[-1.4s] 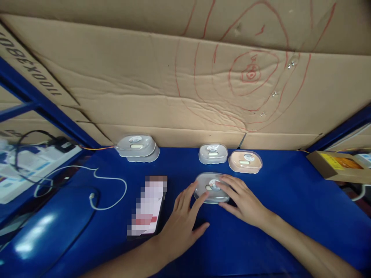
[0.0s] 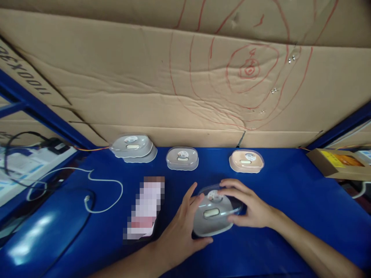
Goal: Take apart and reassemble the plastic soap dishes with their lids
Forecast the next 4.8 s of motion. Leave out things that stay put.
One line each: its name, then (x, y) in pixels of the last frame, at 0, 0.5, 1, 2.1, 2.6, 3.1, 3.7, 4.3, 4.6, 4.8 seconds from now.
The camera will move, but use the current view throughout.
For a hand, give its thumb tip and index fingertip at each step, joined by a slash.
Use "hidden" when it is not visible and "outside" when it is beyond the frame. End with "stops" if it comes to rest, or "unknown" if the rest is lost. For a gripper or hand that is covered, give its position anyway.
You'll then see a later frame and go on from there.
light grey soap dish slotted tray: (213, 216) (221, 238) (214, 222) (215, 195) (216, 195) (212, 195) (211, 189) (213, 188) (201, 212) (201, 215)
clear lid of light grey soap dish: (218, 202) (214, 173) (214, 163) stops
cream base of light grey soap dish: (212, 214) (219, 236) hidden (219, 244) (214, 244) (207, 235) (202, 228) (204, 226) (199, 228) (201, 220)
left hand: (208, 239)/(204, 196) (204, 271)/(219, 221) (209, 247)/(204, 197) outside/(218, 241) (201, 220)/(211, 207) (198, 211)/(203, 206) (184, 194)/(209, 202) (188, 194)/(211, 206) (184, 191)/(210, 199) (185, 190)/(210, 199)
right hand: (227, 218)/(218, 192) (221, 189)/(215, 174) (222, 255)/(207, 223) (227, 211)/(215, 200) (222, 276)/(226, 263) (218, 263)/(219, 250) (222, 255)/(216, 238) (229, 211)/(222, 199) (224, 233)/(214, 222) (224, 235)/(212, 225)

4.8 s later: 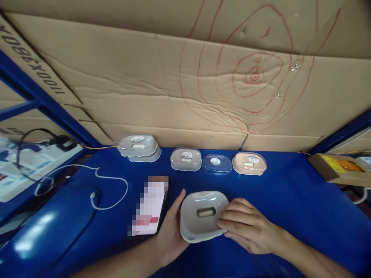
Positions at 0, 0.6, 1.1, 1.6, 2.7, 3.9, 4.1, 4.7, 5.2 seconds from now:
light grey soap dish slotted tray: (205, 215) (205, 217) (207, 219) (205, 216) (212, 220) (220, 172) (216, 167) (214, 160) (214, 160)
clear lid of light grey soap dish: (217, 164) (217, 164) (222, 176) (206, 210) (214, 222) (220, 167) (216, 163) (214, 156) (214, 156)
peach soap dish slotted tray: (249, 164) (249, 164) (249, 164) (249, 164) (249, 164) (249, 164) (249, 164) (250, 171) (219, 215)
clear lid of peach soap dish: (250, 160) (250, 160) (250, 160) (250, 160) (250, 160) (250, 160) (250, 160) (251, 167) (220, 207)
left hand: (189, 189)/(213, 199) (194, 194)/(208, 200) (195, 194)/(210, 201) (191, 190)/(208, 196) (199, 218)/(206, 195) (194, 193)/(206, 193) (197, 197)/(207, 200) (199, 200)/(207, 204) (198, 196)/(219, 207)
right hand: (228, 235)/(216, 224) (227, 191)/(222, 173) (227, 188)/(224, 174) (225, 228)/(215, 209) (230, 218)/(225, 184) (230, 185)/(224, 171) (227, 177)/(219, 165) (251, 182)/(250, 164) (231, 236)/(219, 193)

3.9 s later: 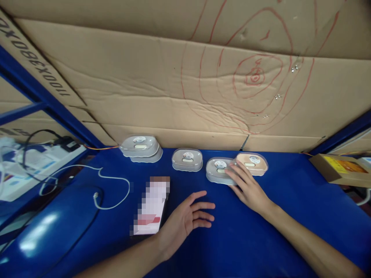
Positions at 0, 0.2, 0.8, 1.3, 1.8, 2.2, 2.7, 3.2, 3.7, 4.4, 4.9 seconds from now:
light grey soap dish slotted tray: (222, 171) (217, 166) (216, 159) stops
clear lid of light grey soap dish: (222, 167) (217, 163) (216, 155) stops
peach soap dish slotted tray: (252, 164) (252, 164) (252, 171) (220, 215) (217, 231) (217, 230) (215, 217) (216, 213) (216, 216) (224, 199) (224, 204)
clear lid of peach soap dish: (253, 161) (253, 161) (252, 168) (221, 206) (218, 187) (217, 178) (220, 177) stops
cream base of peach soap dish: hidden hidden hidden hidden (217, 230) (217, 229) (215, 216) (215, 227) (216, 216) (217, 221) (229, 252)
left hand: (196, 193)/(207, 193) (198, 196)/(208, 199) (201, 200)/(209, 204) (200, 196)/(220, 206) (203, 202)/(222, 219) (201, 201)/(220, 215) (195, 196)/(218, 208) (195, 196)/(217, 206) (197, 197)/(215, 206) (205, 212)/(210, 199) (221, 253)/(224, 213)
right hand: (231, 185)/(225, 171) (229, 177)/(220, 165) (252, 182)/(251, 164) (233, 235)/(221, 192) (220, 201)/(217, 184) (224, 195)/(216, 178) (225, 238)/(213, 210) (228, 222)/(214, 209) (222, 240)/(213, 201) (234, 202)/(220, 192) (227, 217)/(221, 193)

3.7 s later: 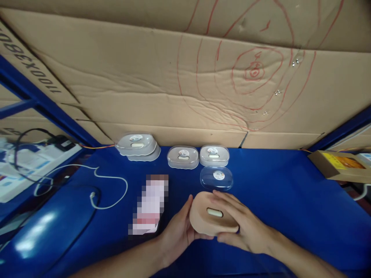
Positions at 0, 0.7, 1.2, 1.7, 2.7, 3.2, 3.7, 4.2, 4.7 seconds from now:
peach soap dish slotted tray: (214, 215) (222, 197) (222, 203) (222, 200) (223, 199) (215, 200) (210, 196) (213, 216) (211, 215)
cream base of peach soap dish: (214, 214) (216, 220) (227, 250) (229, 256) (219, 246) (216, 242) (212, 233) hidden hidden
left hand: (195, 196)/(214, 204) (203, 211)/(209, 197) (219, 252)/(222, 211) (219, 274)/(219, 234) (219, 262)/(209, 230) (202, 216)/(205, 206) (202, 213)/(196, 205) (209, 245)/(203, 215) (205, 238)/(211, 204)
right hand: (220, 239)/(211, 200) (233, 201)/(218, 190) (225, 215)/(219, 191) (226, 218)/(217, 193) (229, 276)/(217, 259) (223, 277)/(218, 264) (220, 250)/(216, 250) (221, 237)/(209, 223) (217, 235)/(206, 219)

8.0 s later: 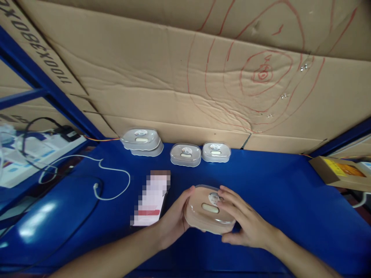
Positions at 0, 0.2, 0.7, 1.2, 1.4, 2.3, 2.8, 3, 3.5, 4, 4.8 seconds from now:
grey soap dish slotted tray: (185, 155) (185, 155) (185, 155) (190, 159) (198, 177) (214, 201) (215, 203) (218, 209) (226, 231) (220, 209) (224, 202)
clear lid of grey soap dish: (185, 152) (185, 152) (185, 152) (190, 156) (199, 174) (214, 197) (217, 197) (226, 187) (222, 173) stops
cream base of grey soap dish: hidden hidden hidden hidden hidden hidden hidden (218, 208) (226, 229) (220, 215) (227, 260)
peach soap dish slotted tray: (210, 211) (210, 211) (233, 182) (248, 167) (246, 161) (235, 156) (231, 155) stops
clear lid of peach soap dish: (211, 205) (211, 205) (235, 176) (250, 164) (247, 157) (236, 153) (231, 151) stops
left hand: (196, 187)/(212, 193) (195, 186)/(212, 195) (201, 187)/(203, 175) (191, 168)/(196, 155) (197, 188)/(206, 174) (201, 218)/(208, 188) (217, 221)/(202, 180) (219, 231)/(204, 182) (225, 253)/(220, 205) (218, 231)/(206, 184) outside/(226, 250)
right hand: (222, 239)/(216, 204) (223, 242)/(218, 206) (245, 197)/(242, 176) (258, 179)/(254, 169) (258, 171)/(252, 163) (243, 165)/(239, 158) (221, 229)/(214, 189) (228, 210)/(224, 179) (223, 185)/(218, 169) (231, 234)/(217, 198) (232, 219)/(222, 201)

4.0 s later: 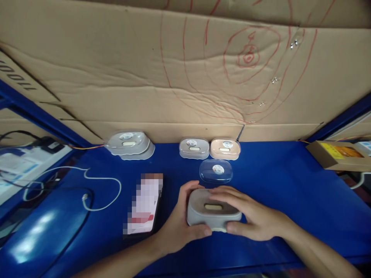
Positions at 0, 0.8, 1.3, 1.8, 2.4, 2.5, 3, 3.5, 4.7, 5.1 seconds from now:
grey soap dish slotted tray: (213, 210) (220, 200) (213, 197) (216, 197) (218, 204) (218, 206) (217, 210) (215, 211) (214, 213) (212, 206)
cream base of grey soap dish: (214, 216) (226, 257) (223, 246) (217, 244) (217, 225) (217, 222) (217, 208) (215, 209) (213, 211) (213, 205)
left hand: (211, 235)/(199, 184) outside/(225, 247) outside/(222, 236) (203, 213)/(207, 200) (208, 223)/(211, 207) (209, 227)/(212, 208) (207, 230)/(210, 205) (208, 235)/(213, 196) (205, 236)/(212, 204) (211, 229)/(199, 183)
right hand: (227, 233)/(210, 199) (229, 216)/(218, 199) (225, 211)/(218, 201) outside/(224, 267) (220, 236)/(214, 220) (220, 237)/(213, 217) (221, 210)/(214, 196) (223, 207)/(210, 192) (225, 189)/(221, 178) (230, 182)/(227, 169)

